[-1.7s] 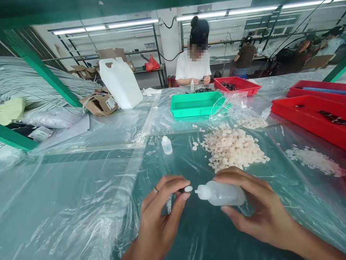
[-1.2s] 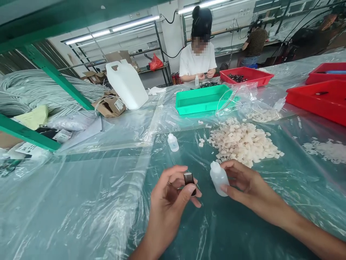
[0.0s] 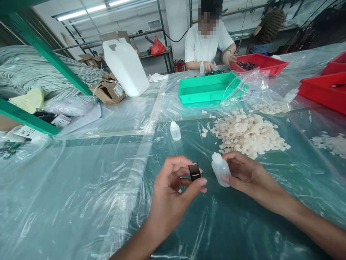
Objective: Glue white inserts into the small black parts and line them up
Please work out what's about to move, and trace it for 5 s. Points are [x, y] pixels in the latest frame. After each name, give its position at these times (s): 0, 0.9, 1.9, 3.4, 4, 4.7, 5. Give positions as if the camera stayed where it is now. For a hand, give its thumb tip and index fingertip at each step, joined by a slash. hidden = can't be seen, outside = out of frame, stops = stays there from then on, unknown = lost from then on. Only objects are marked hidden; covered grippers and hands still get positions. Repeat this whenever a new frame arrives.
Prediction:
translucent squeeze glue bottle: [221, 170] [221, 170] [239, 184] [258, 192] [257, 192] [261, 197] [262, 198]
small black plastic part: [195, 172] [193, 177] [200, 179] [205, 182] stops
left hand: [204, 179]/[195, 167] [203, 180]/[194, 175] [198, 183]/[210, 172] [198, 183]/[214, 173] [199, 183]/[216, 175] stops
right hand: [221, 175]/[221, 167] [220, 175]/[220, 167] [240, 193]/[235, 173] [250, 194]/[242, 178] [249, 196]/[244, 179] [254, 199]/[245, 182] [252, 195]/[243, 177]

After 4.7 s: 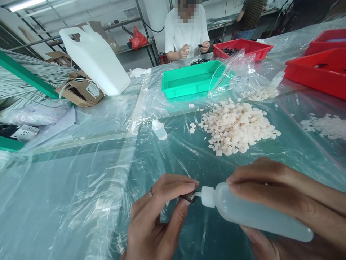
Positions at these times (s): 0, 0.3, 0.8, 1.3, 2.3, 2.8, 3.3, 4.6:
translucent squeeze glue bottle: [255, 212] [257, 213] [257, 215] [258, 213] [259, 220] [261, 219] [261, 219] hidden
left hand: [183, 196]/[200, 187] [183, 196]/[200, 187] [184, 197]/[200, 188] [188, 194]/[200, 188] [190, 196]/[204, 190] [190, 197]/[205, 193] [192, 197]/[206, 195] [188, 197]/[196, 195]
right hand: [247, 210]/[234, 194] [244, 205]/[232, 188] [246, 216]/[232, 195] [226, 231]/[225, 211] [238, 238]/[238, 199] [243, 237]/[234, 197] [242, 230]/[235, 195] unknown

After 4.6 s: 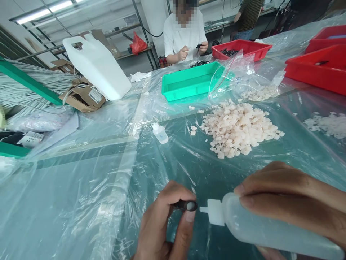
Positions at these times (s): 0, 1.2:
small black plastic part: [188, 206] [197, 210]

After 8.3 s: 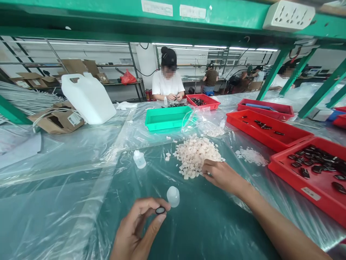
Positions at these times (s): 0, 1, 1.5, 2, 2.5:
small black plastic part: hidden [171, 217] [173, 223] [178, 227] [180, 231]
small white insert: hidden [184, 207] [181, 216] [183, 223] [183, 228]
right hand: [205, 176]/[205, 174] [188, 206]/[186, 209] [182, 220]/[182, 220] [183, 221]/[184, 226] [183, 222]/[183, 228]

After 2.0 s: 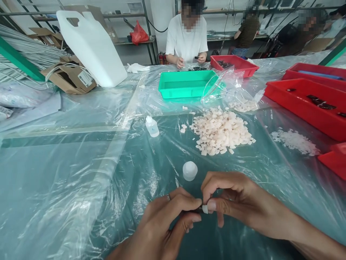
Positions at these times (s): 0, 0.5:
left hand: [196, 211]/[207, 211] [195, 211]/[208, 220]

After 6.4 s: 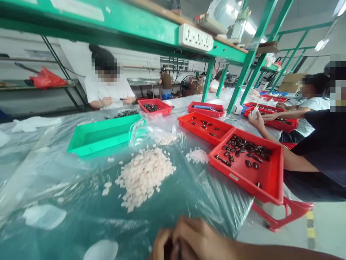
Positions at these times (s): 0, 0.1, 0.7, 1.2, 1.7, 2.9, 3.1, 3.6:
small black plastic part: hidden [171, 222] outside outside outside outside outside outside
left hand: [179, 226]/[176, 212] [173, 236]/[174, 221] outside unknown
right hand: [182, 227]/[178, 231] [188, 225]/[180, 228] outside [198, 164]/[200, 158] [183, 186]/[185, 183] outside outside unknown

